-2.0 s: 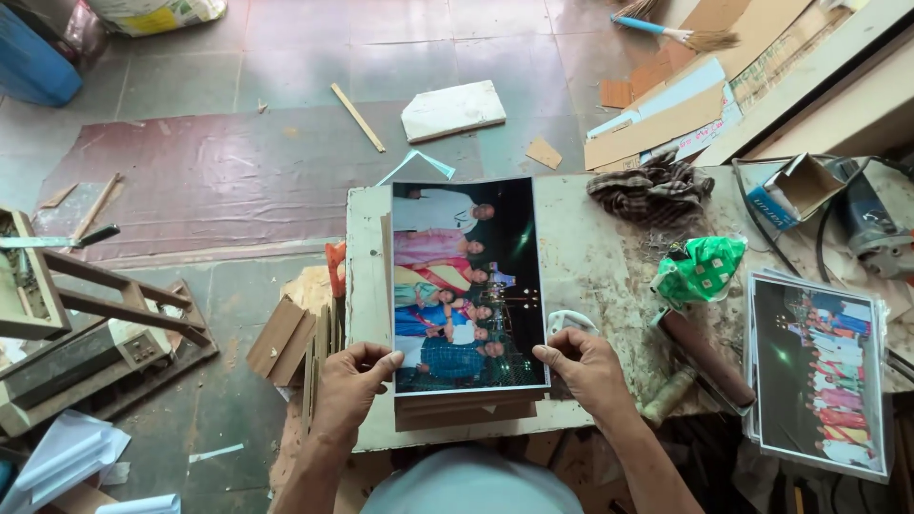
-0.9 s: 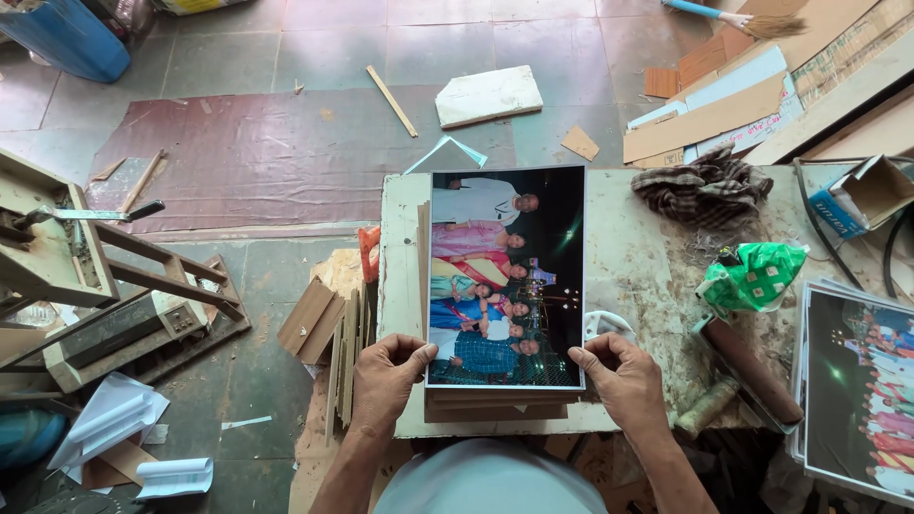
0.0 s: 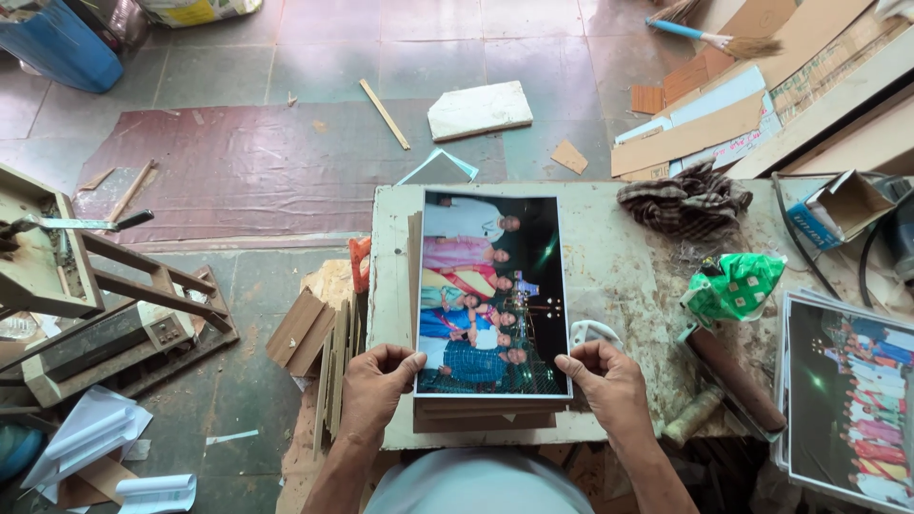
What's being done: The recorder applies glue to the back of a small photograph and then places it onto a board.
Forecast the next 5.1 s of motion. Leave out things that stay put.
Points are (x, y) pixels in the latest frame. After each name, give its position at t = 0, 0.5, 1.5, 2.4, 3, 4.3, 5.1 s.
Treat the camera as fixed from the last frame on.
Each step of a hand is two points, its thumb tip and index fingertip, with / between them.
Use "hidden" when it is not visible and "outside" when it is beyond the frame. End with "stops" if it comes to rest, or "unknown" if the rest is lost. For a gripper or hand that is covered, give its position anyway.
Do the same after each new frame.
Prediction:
group photograph with white border: (491, 294) (491, 298) (487, 313) (486, 316) (489, 318) (487, 317) (492, 296)
left hand: (421, 356)/(420, 359) (421, 352)/(420, 351) (426, 201)/(422, 203) (424, 204)/(421, 207) (425, 208)/(422, 211) (424, 230)/(412, 221) (422, 382)/(418, 385)
right hand: (560, 360)/(570, 362) (561, 358)/(568, 362) (539, 214)/(550, 213) (541, 212)/(546, 212) (541, 215)/(546, 214) (543, 235)/(553, 229) (656, 399)/(658, 395)

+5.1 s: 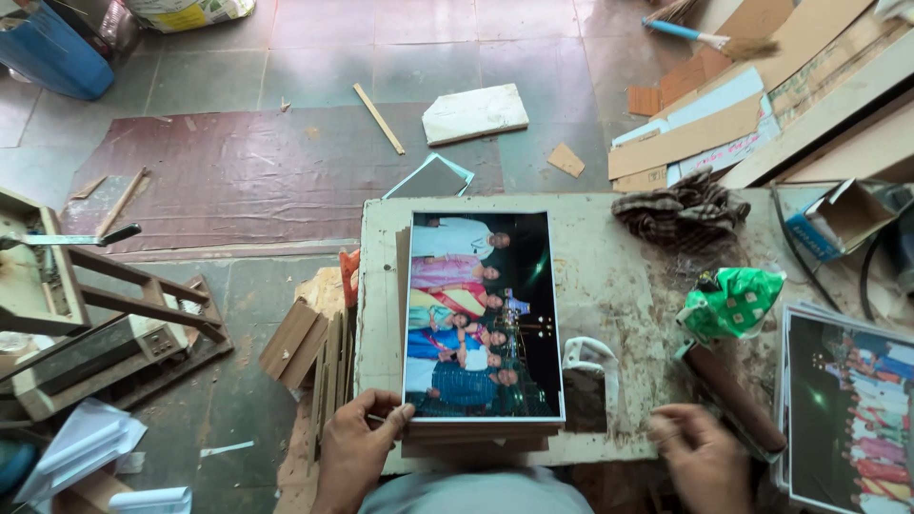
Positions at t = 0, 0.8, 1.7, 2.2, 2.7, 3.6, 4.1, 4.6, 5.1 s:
hand roller with wooden handle: (728, 400) (727, 387) (619, 420) (501, 456) (530, 241) (515, 386) (509, 223) (515, 410) (460, 299)
left hand: (409, 410)/(404, 411) (413, 397)/(403, 387) (405, 431)/(381, 388) (423, 426)/(393, 371) (443, 424)/(424, 375) (449, 409)/(434, 366) (476, 392)/(458, 369) (448, 432)/(433, 356) (468, 380)/(389, 340)
right hand: (655, 422)/(657, 417) (726, 428)/(712, 402) unknown

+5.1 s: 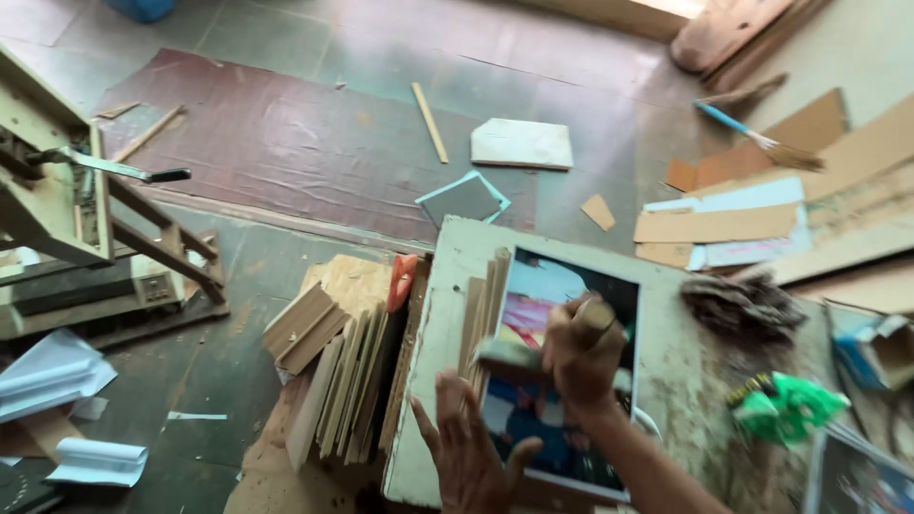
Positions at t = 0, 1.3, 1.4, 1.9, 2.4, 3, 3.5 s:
hand roller with wooden handle: (550, 360) (702, 296) (667, 307) outside (688, 498) (707, 292) (698, 338)
left hand: (538, 449)/(462, 385) (524, 441)/(479, 388) (524, 441)/(480, 388) (520, 446)/(474, 390) (519, 437)/(479, 384) (474, 437)/(448, 394) (482, 474)/(458, 435)
right hand: (558, 308)/(560, 324) (751, 250)/(730, 263) (721, 254)/(702, 270) outside (720, 435)/(719, 454) (743, 244)/(743, 260) (744, 313)/(767, 306)

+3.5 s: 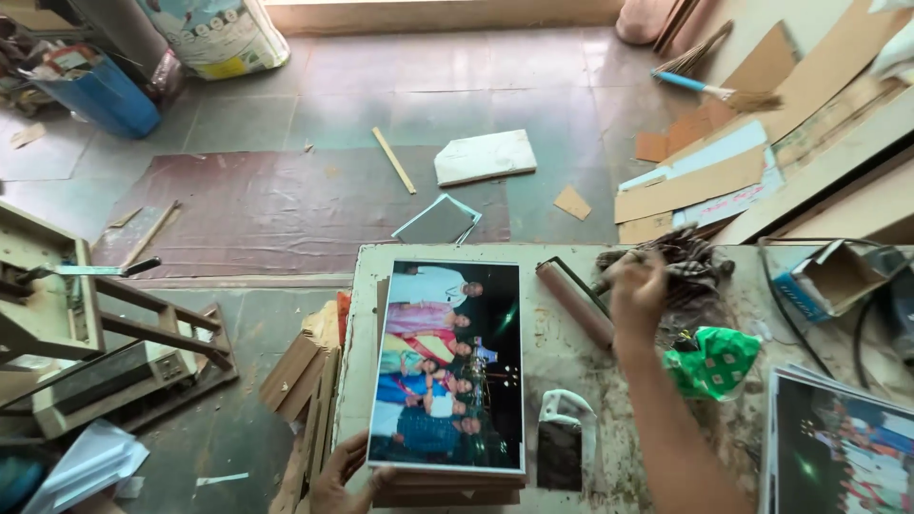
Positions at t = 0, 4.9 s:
group photograph with white border: (450, 364) outside
hand roller with wooden handle: (586, 300) (510, 280)
left hand: (392, 464)/(374, 433) (653, 486)/(652, 488)
right hand: (615, 266)/(644, 255) outside

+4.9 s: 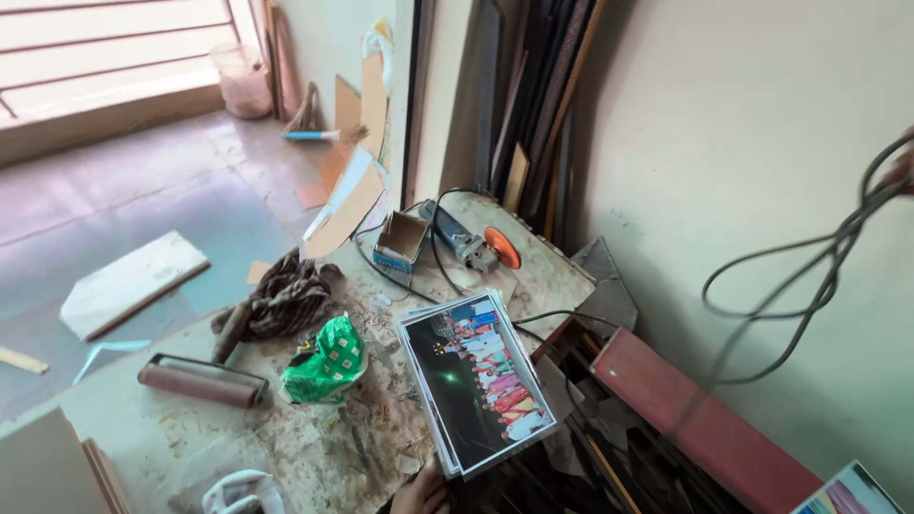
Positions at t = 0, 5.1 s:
black power cord with plug: (814, 264) outside
right hand: (886, 167)/(884, 157) outside

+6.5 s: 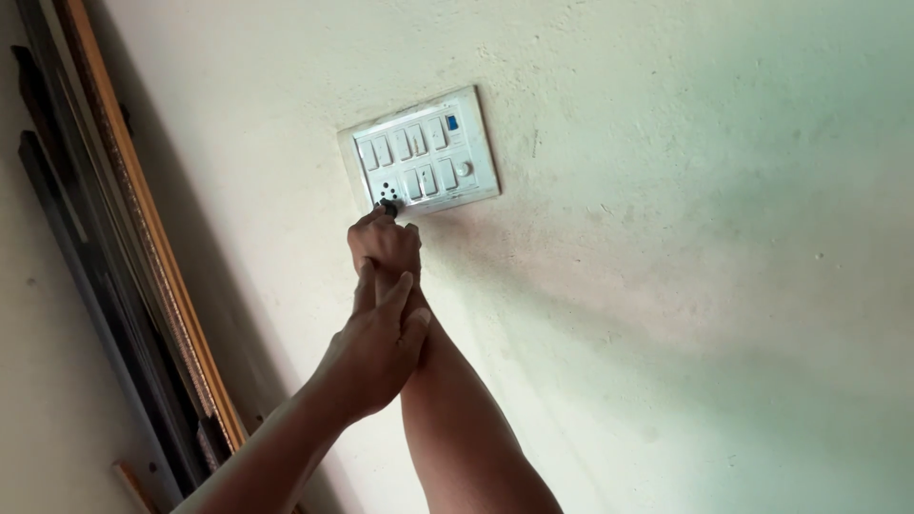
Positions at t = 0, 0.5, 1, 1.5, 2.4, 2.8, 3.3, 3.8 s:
black power cord with plug: (387, 208) (355, 195) (322, 187) (346, 195) (343, 191) (328, 188) (277, 266) (315, 328)
left hand: (421, 313)/(402, 278) (427, 333)/(409, 300) (437, 378)/(420, 337) (399, 347)/(391, 303) (409, 355)/(393, 318) (407, 359)/(391, 317) (380, 352)/(355, 259) (283, 237)/(327, 171)
right hand: (373, 227)/(385, 217) (362, 223)/(370, 198) (354, 212)/(356, 187) (340, 211)/(343, 226) (326, 211)/(330, 226) (317, 208)/(329, 216) (408, 150)/(393, 98) (411, 116)/(410, 68)

